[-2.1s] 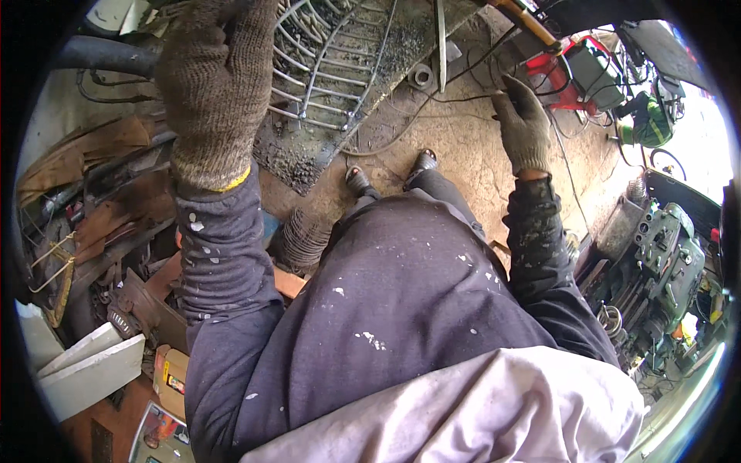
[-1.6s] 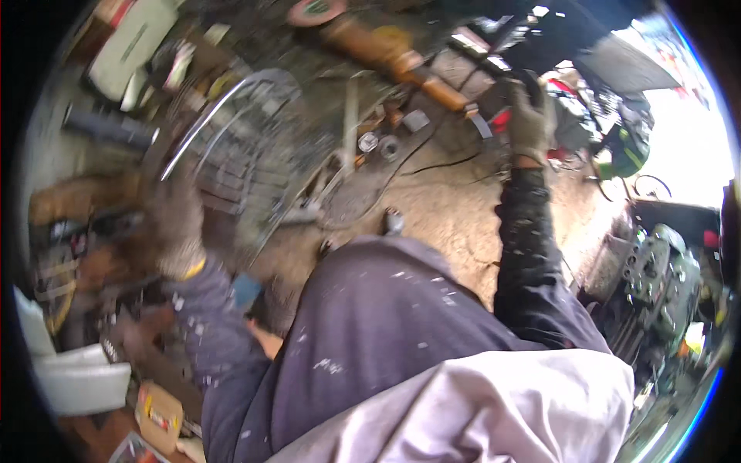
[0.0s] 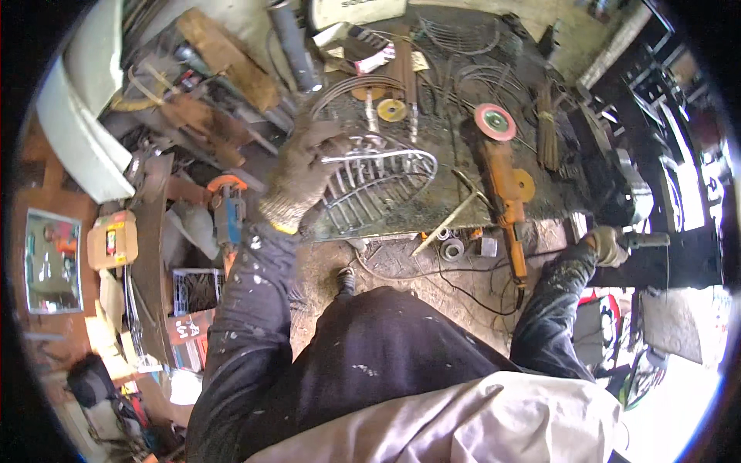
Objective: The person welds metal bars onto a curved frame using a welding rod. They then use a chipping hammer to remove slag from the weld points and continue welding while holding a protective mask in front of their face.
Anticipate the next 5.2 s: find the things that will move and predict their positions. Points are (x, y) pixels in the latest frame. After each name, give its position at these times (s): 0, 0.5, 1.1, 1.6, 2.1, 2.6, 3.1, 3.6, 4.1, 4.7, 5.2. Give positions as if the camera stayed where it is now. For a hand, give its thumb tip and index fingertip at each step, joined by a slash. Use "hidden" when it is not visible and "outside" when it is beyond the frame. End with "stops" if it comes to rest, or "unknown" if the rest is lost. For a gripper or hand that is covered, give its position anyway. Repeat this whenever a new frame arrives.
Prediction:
curved metal wire basket frame: (376, 185) (351, 181) (363, 178) (353, 158) (365, 125) (379, 160) (375, 154) (374, 152) (370, 128) (378, 139) (374, 153)
welding electrode holder with rod: (640, 241) (650, 269) (636, 313) (620, 322) (566, 382) (509, 407) (526, 418) (540, 413) (556, 403) (553, 399) (550, 402)
left hand: (340, 145)/(338, 132) (324, 141)/(322, 131) (339, 145)/(334, 129) (318, 134)/(317, 130) (332, 83)/(342, 68) (396, 142)/(411, 123) (380, 131)/(394, 110) (379, 125)/(401, 111) (369, 79)/(371, 64) (382, 91)/(388, 75) (384, 113)/(387, 89)
right hand: (619, 230)/(620, 246) (636, 261)/(634, 271) (618, 320)/(623, 315) (591, 328)/(608, 334) (525, 383)/(546, 388) (471, 402)/(494, 408) (501, 419)/(509, 415) (524, 413)/(527, 410) (534, 404)/(538, 401) (530, 400)/(535, 398) (527, 402)/(532, 400)

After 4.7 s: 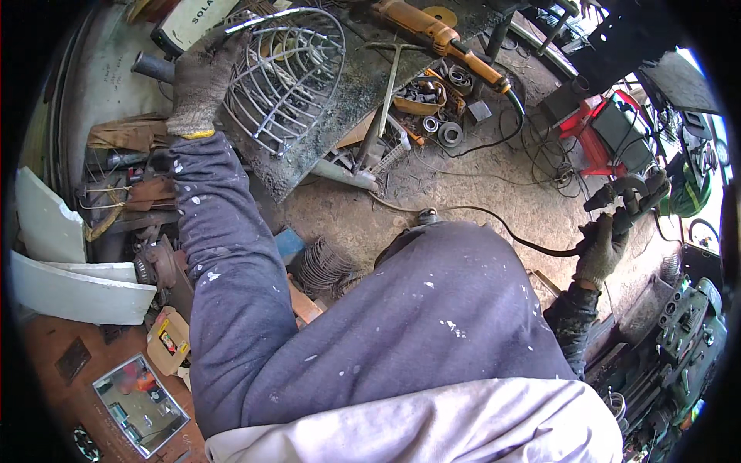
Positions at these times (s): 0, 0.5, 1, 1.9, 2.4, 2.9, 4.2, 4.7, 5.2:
curved metal wire basket frame: (285, 81) (294, 95) (288, 97) (316, 76) stops
welding electrode holder with rod: (631, 199) (630, 205) (632, 200) (651, 265) (631, 261) (614, 247) (631, 203) (560, 182) (551, 138)
handheld welding mask: hidden hidden hidden hidden (706, 131) (698, 125) (662, 303) (417, 331) (395, 250)
left hand: (239, 42)/(238, 30) (259, 55)/(251, 40) (249, 63)/(235, 43) (656, 183)/(654, 177) (677, 127)/(671, 125) (674, 107)/(673, 110) (531, 292)/(520, 259) (372, 334)/(348, 311) (326, 285)/(307, 255)
right hand: (609, 214)/(613, 210) (608, 217)/(612, 214) (608, 215)/(614, 208) (642, 262)/(645, 261) (627, 251)/(626, 250) (611, 237)/(607, 238) (620, 218)/(623, 204) (564, 218)/(567, 173) (540, 162)/(530, 140)

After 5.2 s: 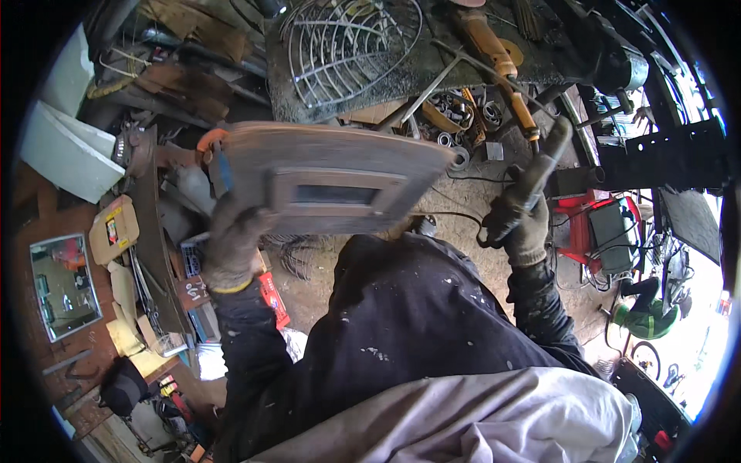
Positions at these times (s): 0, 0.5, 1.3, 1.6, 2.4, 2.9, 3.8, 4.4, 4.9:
curved metal wire basket frame: (347, 49) (347, 49) (362, 36) (364, 48) (363, 49) (364, 51) (339, 61) stops
welding electrode holder with rod: (527, 185) (540, 201) (548, 202) (549, 202) (544, 199) (544, 194) (496, 180) (361, 141) (379, 157)
handheld welding mask: (333, 189) (375, 115) (414, 146) (421, 149) (409, 156) (406, 157) (273, 168) (231, 166) (234, 114)
left hand: (268, 211)/(265, 181) (372, 165)/(382, 144) outside (338, 6)/outside (327, 7)/outside (318, 9)/outside (235, 200)/(228, 174) (218, 226)/(212, 208) (219, 169)/(224, 155)
right hand: (506, 200)/(508, 179) (528, 197)/(526, 180) (520, 201)/(529, 181) (522, 203)/(529, 182) (514, 199)/(522, 180) (513, 197)/(519, 180) (490, 198)/(500, 183) (361, 166)/(384, 149) (374, 165)/(386, 151)

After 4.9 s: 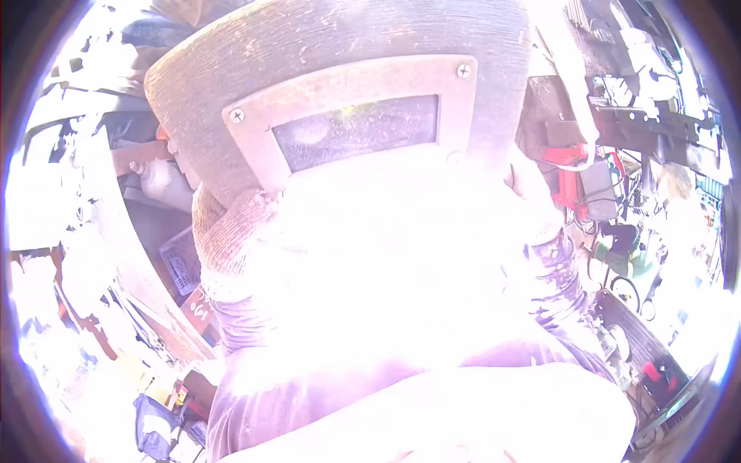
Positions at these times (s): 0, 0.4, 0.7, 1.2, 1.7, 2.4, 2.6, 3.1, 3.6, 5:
welding electrode holder with rod: (480, 162) (497, 179) (533, 174) (523, 171) (520, 169) (519, 172) (518, 171) (523, 170) (525, 170) (530, 166)
handheld welding mask: (357, 130) (333, 137) (162, 136) (184, 139) (177, 141) (174, 141) (201, 136) (374, 119) (376, 119) (139, 128)
left hand: (256, 195)/(247, 165) (228, 197)/(220, 167) (161, 214)/(152, 187) (170, 219)/(169, 196) (164, 220)/(162, 190) (162, 220)/(160, 191) (165, 221)/(174, 186) (239, 196)/(231, 159) (235, 194)/(231, 162) (171, 216)/(161, 197)
right hand: (489, 179)/(481, 152) (492, 186)/(482, 161) (537, 202)/(530, 164) (534, 197)/(518, 162) (531, 198)/(516, 156) (528, 202)/(514, 161) (528, 200)/(513, 163) (530, 194)/(518, 166) (533, 193)/(515, 163) (541, 188)/(520, 159)

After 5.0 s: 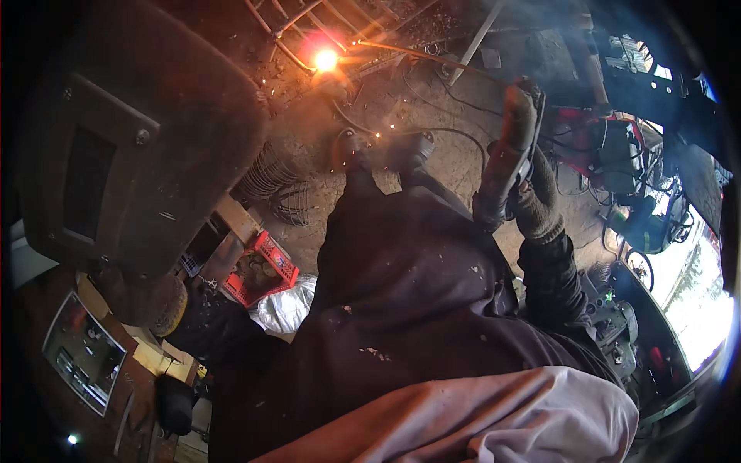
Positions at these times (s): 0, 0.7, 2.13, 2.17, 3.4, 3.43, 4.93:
welding electrode holder with rod: (511, 150) (507, 150) (511, 169) (510, 169) (533, 150) (533, 149) (525, 152)
handheld welding mask: (93, 179) (181, 131) (336, 114) (335, 115) (184, 135) (149, 144) (109, 149)
left hand: (138, 244)/(125, 232) (143, 250)/(137, 224) (172, 231)/(177, 203) (172, 232)/(177, 203) (133, 258)/(129, 238) (131, 260)/(125, 242) (110, 249)/(103, 219)
right hand: (519, 186)/(502, 138) (518, 186)/(502, 138) (518, 175)/(506, 149) (518, 177)/(505, 150) (544, 183)/(514, 143) (544, 183)/(515, 142) (524, 191)/(521, 136)

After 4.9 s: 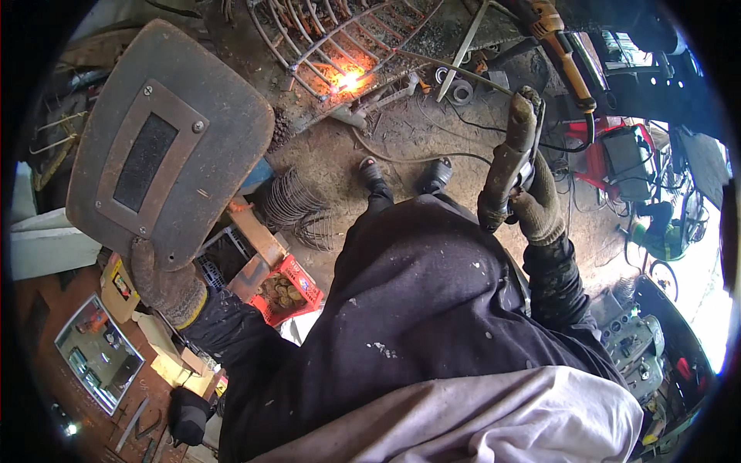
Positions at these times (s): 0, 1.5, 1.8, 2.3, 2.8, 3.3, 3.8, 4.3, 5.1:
welding electrode holder with rod: (513, 156) (491, 185) (489, 188) (490, 184) (509, 144) (491, 148) (483, 145) (476, 207) (488, 142)
handheld welding mask: (146, 160) (350, 121) (352, 127) (348, 127) (144, 170) (154, 160) (194, 141) (348, 124) (250, 117)
left hand: (141, 244)/(136, 219) (212, 216)/(215, 190) (207, 230)/(219, 187) (235, 219)/(218, 183) (140, 245)/(146, 226) (155, 249)/(145, 218) (190, 243)/(167, 218) (208, 232)/(199, 205) (181, 238)/(191, 187)
right hand: (513, 191)/(510, 143) (489, 177)/(486, 147) (488, 175)/(486, 145) (492, 178)/(488, 154) (504, 175)/(506, 139) (487, 185)/(491, 146) (478, 182)/(486, 144) (477, 180)/(486, 142) (484, 182)/(490, 141)

